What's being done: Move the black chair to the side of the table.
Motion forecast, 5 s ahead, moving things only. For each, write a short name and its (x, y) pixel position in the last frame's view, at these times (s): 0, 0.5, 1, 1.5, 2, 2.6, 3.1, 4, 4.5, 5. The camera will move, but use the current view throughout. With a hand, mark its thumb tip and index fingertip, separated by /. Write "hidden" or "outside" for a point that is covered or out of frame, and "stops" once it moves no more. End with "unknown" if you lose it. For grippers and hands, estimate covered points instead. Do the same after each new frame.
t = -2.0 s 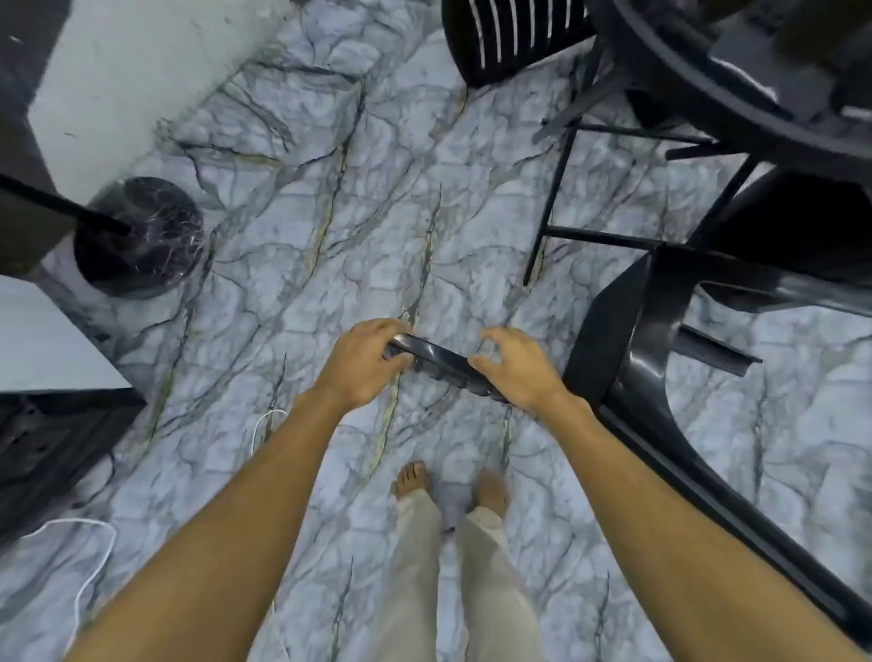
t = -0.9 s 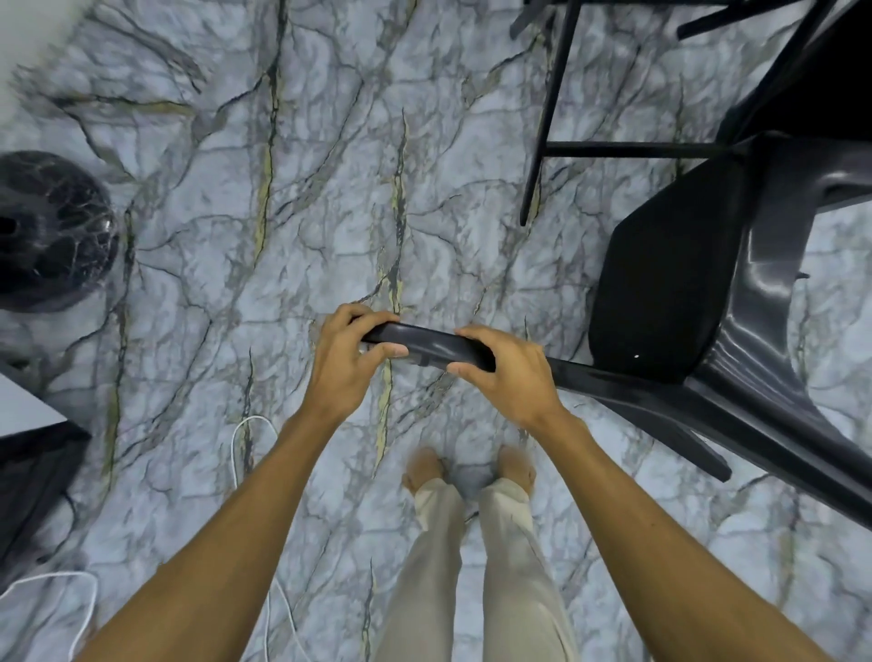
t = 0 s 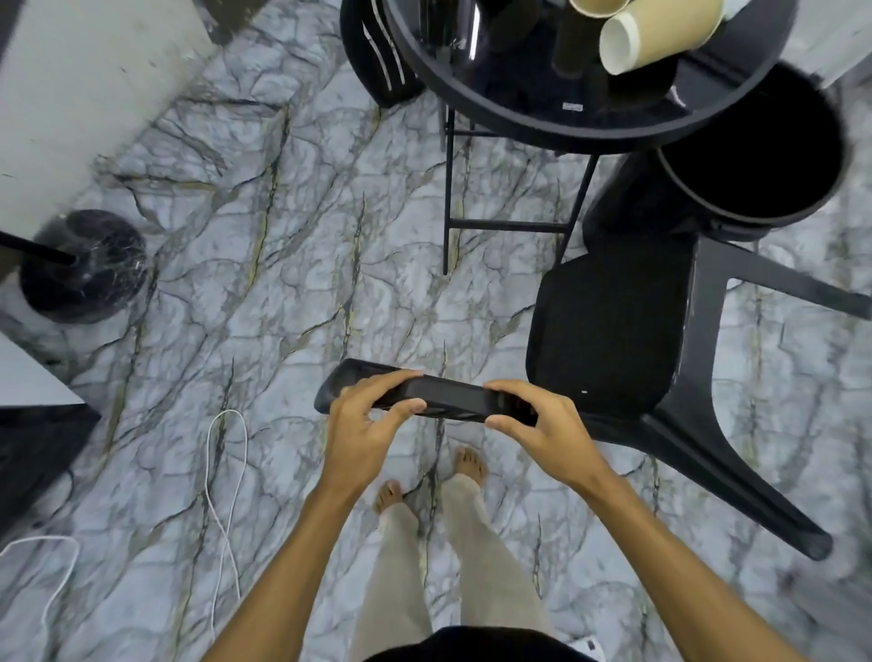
black plastic chair: (606, 369) (702, 429) (869, 499) outside outside outside outside outside outside (709, 351)
left hand: (422, 394)/(424, 370) (561, 461)/(562, 421) (666, 550)/(668, 515) outside outside/(857, 606) outside outside/(782, 511) outside outside/(761, 467) (532, 352)/(472, 292)
right hand: (487, 418)/(486, 387) (580, 455)/(574, 422) (771, 578)/(752, 508) outside outside outside outside outside outside outside

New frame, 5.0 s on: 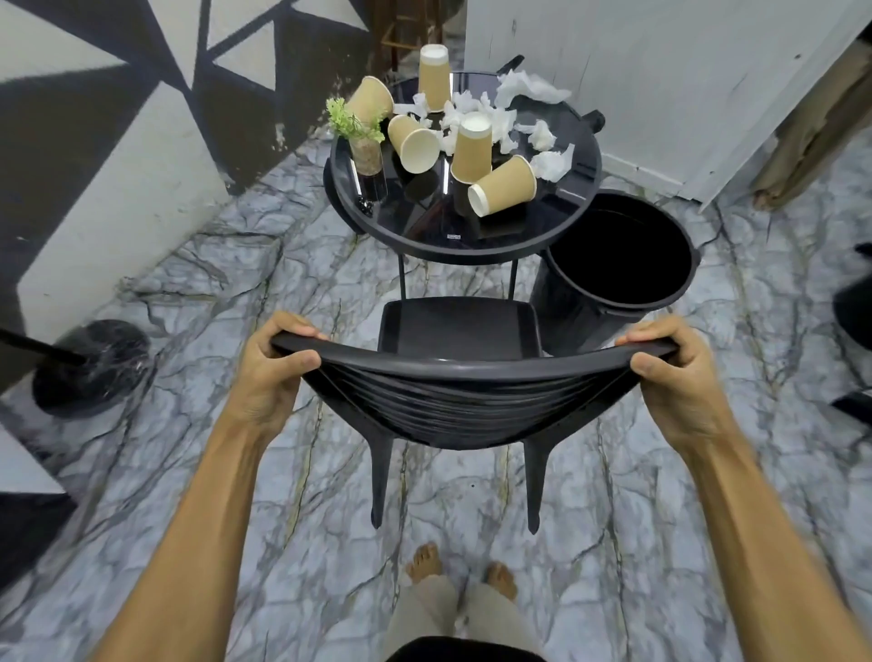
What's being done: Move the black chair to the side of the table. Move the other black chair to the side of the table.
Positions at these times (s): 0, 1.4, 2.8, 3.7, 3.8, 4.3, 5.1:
black plastic chair: (458, 369) (467, 339) (452, 428) (487, 370) stops
left hand: (321, 358)/(310, 336) (352, 347)/(339, 324) (347, 446)/(355, 419) (105, 504)/(116, 463) (86, 505)/(96, 468) (73, 464)/(83, 448) (30, 307)/(45, 305)
right hand: (633, 360)/(635, 341) (606, 348)/(618, 328) (566, 449)/(551, 409) (183, 460)/(211, 417) (172, 454)/(198, 415) (168, 404)/(194, 381) (124, 281)/(155, 288)

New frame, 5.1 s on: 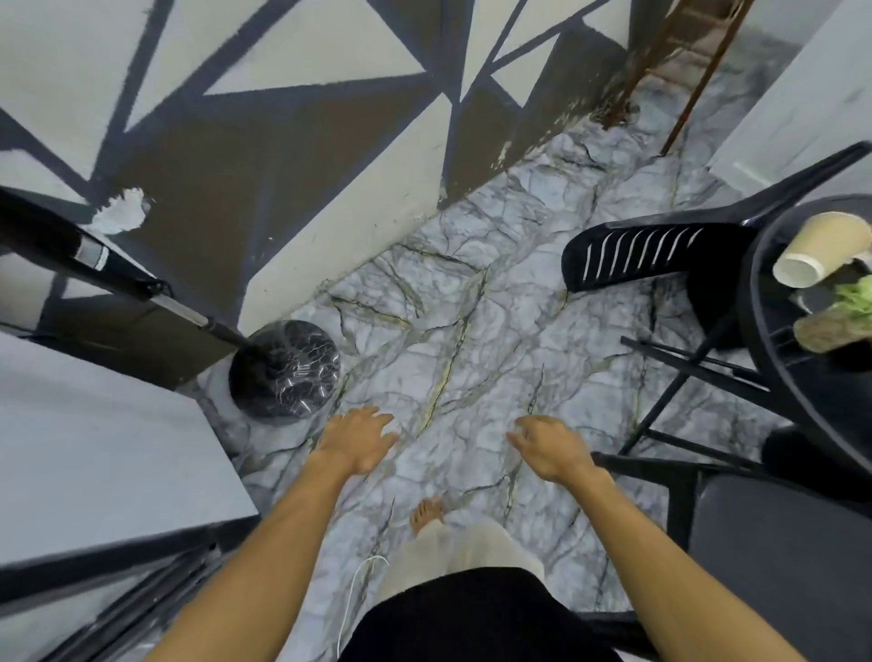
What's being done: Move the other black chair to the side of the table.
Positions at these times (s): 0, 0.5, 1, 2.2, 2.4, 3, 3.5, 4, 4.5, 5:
black plastic chair: (708, 259) (708, 259) (708, 259) (708, 259) (708, 259) (708, 259) (708, 259) (708, 259) (737, 261) (734, 269)
left hand: (395, 430)/(390, 413) (386, 295)/(380, 296) (414, 171)/(413, 176) (576, 53)/(574, 64) (607, 48)/(608, 61) (684, 48)/(686, 65) (732, 75)/(732, 94) (732, 110)/(730, 131) (689, 188)/(692, 206) (661, 216)/(664, 232)
right hand: (509, 432)/(520, 433) (484, 300)/(497, 302) (495, 192)/(508, 198) (606, 89)/(610, 110) (628, 89)/(628, 109) (662, 86)/(655, 105) (681, 102)/(676, 124) (680, 117)/(673, 137) (649, 191)/(642, 209) (629, 219)/(626, 233)

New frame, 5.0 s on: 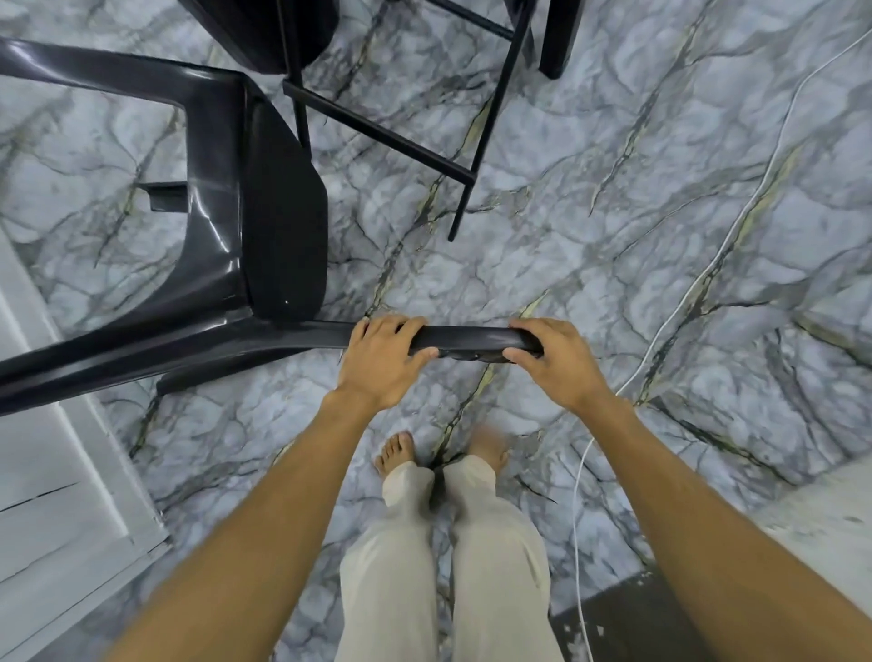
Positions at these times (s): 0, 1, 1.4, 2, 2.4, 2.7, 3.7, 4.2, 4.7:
black plastic chair: (259, 280) (207, 285) (189, 310) (54, 330) (7, 328) outside outside outside outside
left hand: (432, 346)/(422, 321) (448, 406)/(448, 355) (398, 501)/(408, 425) outside unknown
right hand: (508, 353)/(513, 326) (487, 410)/(495, 360) (626, 573)/(591, 466) unknown

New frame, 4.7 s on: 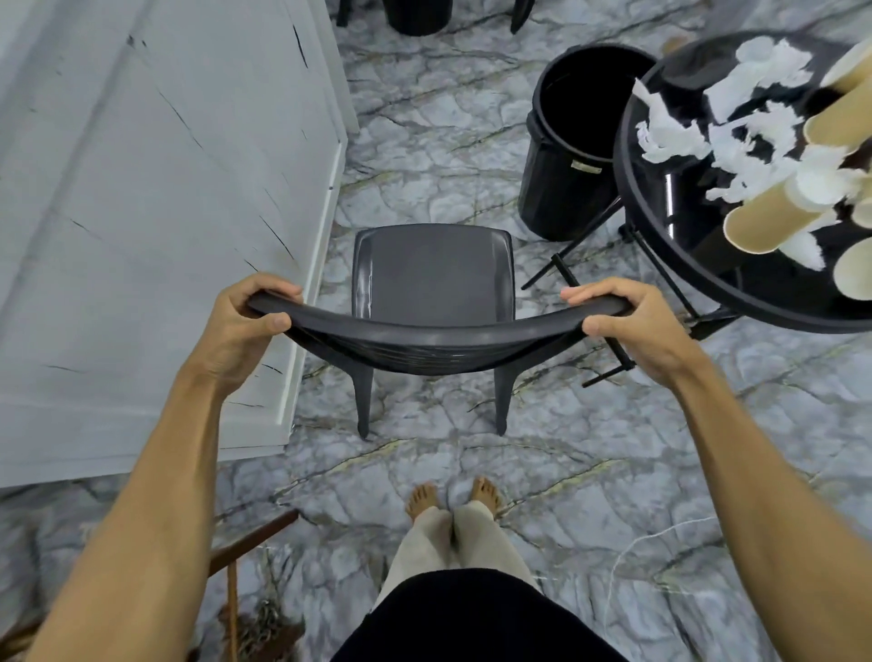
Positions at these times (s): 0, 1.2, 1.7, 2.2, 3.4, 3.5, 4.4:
black plastic chair: (433, 314) (464, 316) (499, 321) (546, 345) (547, 321) (546, 322) (514, 344)
left hand: (291, 315)/(300, 295) (327, 256)/(323, 240) (379, 191)/(385, 176) (478, 201)/(483, 188) (489, 131)/(492, 130) (487, 131)/(493, 129) (405, 209)/(421, 196)
right hand: (582, 328)/(569, 303) (639, 319)/(640, 297) (646, 381)/(661, 368) (718, 467)/(733, 452) (677, 353)/(694, 356) (675, 353)/(691, 353) (551, 431)/(583, 418)

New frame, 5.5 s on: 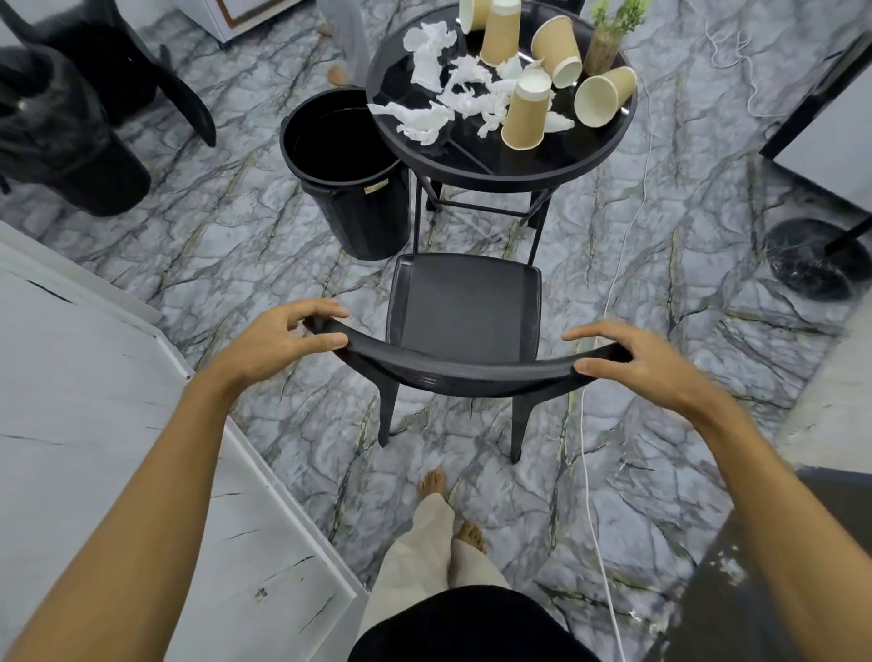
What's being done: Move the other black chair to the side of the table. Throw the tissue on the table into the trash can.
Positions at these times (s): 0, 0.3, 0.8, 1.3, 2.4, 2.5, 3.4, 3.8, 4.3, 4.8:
long white crumpled tissues: (416, 120) (416, 120) (416, 120) (416, 120) (416, 120) (416, 120) (416, 120) (412, 117) (446, 57) (445, 75)
small white crumpled tissues: (426, 71) (426, 71) (426, 71) (426, 71) (426, 71) (426, 71) (426, 71) (428, 72) (430, 21) (431, 53)
left hand: (346, 335)/(350, 315) (315, 322)/(321, 297) (226, 318)/(229, 296) (177, 306)/(176, 290) (228, 132)/(239, 122) (246, 113)/(260, 103) (386, 68)/(404, 47) (418, 79)/(432, 74) (424, 30)/(441, 9) (432, 66)/(446, 55)
right hand: (572, 363)/(561, 340) (491, 335)/(486, 303) (330, 291)/(342, 266) (253, 281)/(268, 260) (281, 132)/(297, 130) (292, 117)/(306, 115) (394, 98)/(428, 93) (411, 130)/(417, 118) (457, 68)/(466, 46) (435, 75)/(462, 75)

